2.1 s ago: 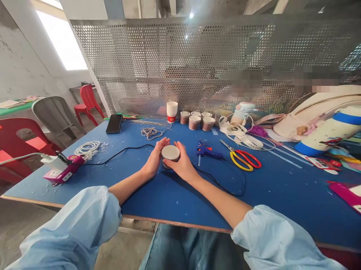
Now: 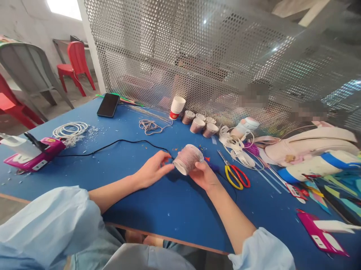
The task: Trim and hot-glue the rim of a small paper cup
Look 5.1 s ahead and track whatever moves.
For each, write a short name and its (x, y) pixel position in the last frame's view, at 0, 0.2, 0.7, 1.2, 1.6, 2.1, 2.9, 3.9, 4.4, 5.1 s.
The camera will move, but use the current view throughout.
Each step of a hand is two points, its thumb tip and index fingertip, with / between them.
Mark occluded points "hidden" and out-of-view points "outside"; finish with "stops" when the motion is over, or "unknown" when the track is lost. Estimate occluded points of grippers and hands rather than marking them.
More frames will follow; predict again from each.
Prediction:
small twine-wrapped paper cup: (188, 160) (185, 165) (186, 164) (176, 173) (175, 174) (175, 175) (175, 167) (176, 171) (174, 167) (173, 169)
left hand: (171, 162)/(170, 161) (171, 171)/(166, 176) (173, 189)/(163, 195) (176, 167)/(177, 155) (177, 175)/(175, 156) (178, 191)/(176, 161) (177, 183)/(176, 158) (176, 185)/(176, 160) (176, 179)/(175, 161) (175, 179)/(174, 162)
right hand: (193, 161)/(183, 152) (191, 166)/(178, 156) (193, 170)/(186, 151) (178, 183)/(173, 157) (178, 185)/(173, 156) (170, 187)/(172, 158) (172, 182)/(178, 153) (175, 178)/(179, 154) (175, 171)/(180, 176) (175, 170)/(176, 173)

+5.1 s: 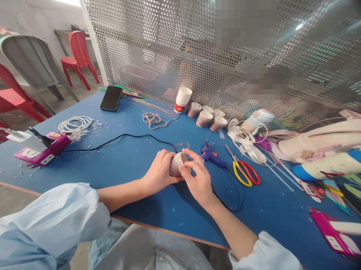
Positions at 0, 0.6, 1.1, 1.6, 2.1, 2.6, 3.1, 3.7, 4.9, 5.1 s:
small twine-wrapped paper cup: (178, 165) (178, 165) (178, 164) (177, 164) (177, 163) (177, 162) (189, 145) (189, 138) (192, 122) (192, 122)
blue hot glue gun: (210, 155) (210, 155) (210, 155) (210, 155) (210, 155) (210, 155) (210, 155) (210, 155) (210, 155) (221, 155)
left hand: (180, 175)/(179, 158) (176, 173)/(179, 156) (177, 172)/(179, 155) (177, 172)/(179, 154) (179, 177)/(179, 155) (176, 175)/(176, 156) (175, 170)/(175, 155) (160, 144)/(162, 149) (164, 145)/(165, 147) (166, 143)/(167, 144)
right hand: (180, 167)/(181, 169) (183, 166)/(183, 171) (179, 164)/(181, 172) (178, 165)/(175, 167) (180, 174)/(176, 169) (177, 172)/(179, 172) (197, 147)/(194, 151) (199, 138)/(198, 135) (192, 126)/(193, 120) (207, 148)/(208, 143)

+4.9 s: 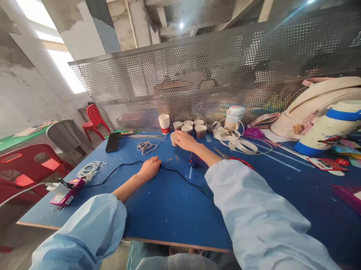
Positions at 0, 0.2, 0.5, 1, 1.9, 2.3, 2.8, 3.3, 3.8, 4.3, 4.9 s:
blue hot glue gun: (195, 159) (195, 158) (191, 159) (231, 134) (237, 136) (254, 131) (241, 138) (232, 145) (225, 148) (221, 149) (239, 146)
black glue gun power cord: (164, 167) (164, 167) (164, 167) (164, 167) (164, 167) (164, 167) (164, 167) (164, 167) (164, 167) (164, 167) (164, 158)
left hand: (157, 165)/(160, 167) (158, 163)/(160, 164) (160, 159)/(162, 158) (193, 192)/(194, 178) (171, 169)/(166, 158) (206, 155)/(199, 147) (198, 230)/(210, 200) (145, 173)/(144, 167) (228, 206)/(228, 184) unknown
right hand: (175, 142)/(175, 137) (194, 156)/(195, 151) (196, 164)/(198, 160) (221, 144)/(220, 147) (226, 148)/(224, 150) (237, 145)/(233, 149) (232, 150)/(229, 153) (225, 156)/(224, 159) (218, 158)/(219, 159) (216, 160)/(217, 162) (225, 155)/(225, 158)

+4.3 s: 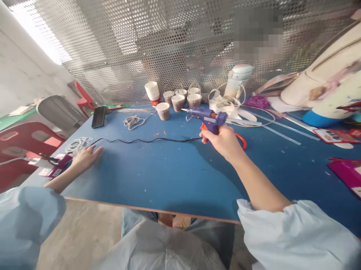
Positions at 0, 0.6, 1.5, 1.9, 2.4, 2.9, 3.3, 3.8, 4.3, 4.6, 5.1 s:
blue hot glue gun: (210, 119) (228, 113) (218, 111) (208, 108) (199, 113) (203, 118) (192, 131) (197, 129) (188, 130) (186, 135) (175, 140)
black glue gun power cord: (148, 141) (148, 132) (130, 131) (129, 130) (129, 130) (129, 130) (129, 130) (156, 148) (141, 170) (144, 180) (145, 180)
right hand: (203, 132)/(204, 134) (212, 125)/(211, 129) (206, 126)/(205, 129) (195, 124)/(196, 126) (189, 130)/(188, 131) (195, 132)/(195, 135) (185, 140)/(188, 143) (189, 137)/(193, 140) (183, 137)/(187, 139) (182, 140)/(188, 142) (176, 146)/(178, 142)

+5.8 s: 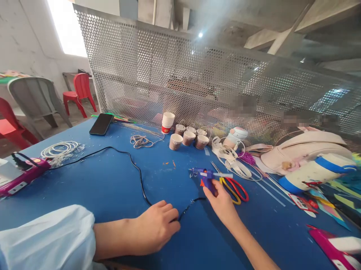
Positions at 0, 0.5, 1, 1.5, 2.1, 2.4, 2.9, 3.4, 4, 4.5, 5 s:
black glue gun power cord: (148, 202) (149, 179) stops
thin metal wire: hidden hidden hidden hidden hidden hidden hidden hidden hidden (138, 127) (129, 127)
left hand: (170, 229)/(172, 232) (175, 197)/(166, 207) (187, 195)/(182, 219) (186, 200)/(187, 217) (181, 189)/(176, 197) (183, 191)/(189, 206) (121, 143)/(129, 146) (79, 130)/(77, 131) (113, 143)/(114, 140) (121, 146)/(127, 147) (116, 136)/(117, 143)
right hand: (204, 186)/(205, 182) (216, 202)/(212, 199) (191, 205)/(188, 197) (183, 200)/(183, 204) (184, 195)/(180, 196) (183, 191)/(181, 197) (120, 146)/(115, 143) (90, 138)/(94, 148) (148, 136)/(150, 132) (148, 132)/(150, 129) (130, 134)/(134, 133)

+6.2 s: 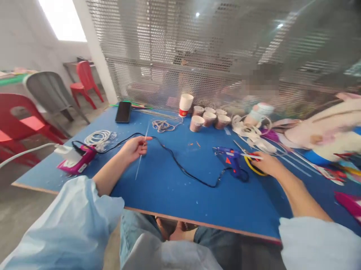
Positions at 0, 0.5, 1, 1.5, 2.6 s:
red and yellow scissors: (253, 160) (236, 162) (214, 164) (158, 145) (147, 137)
thin metal wire: (143, 149) (144, 151) (141, 145) (129, 145) (123, 146)
left hand: (146, 142)/(151, 139) (150, 139)/(148, 139) (147, 137)/(143, 138) (135, 138)/(134, 138) (128, 138)/(123, 139)

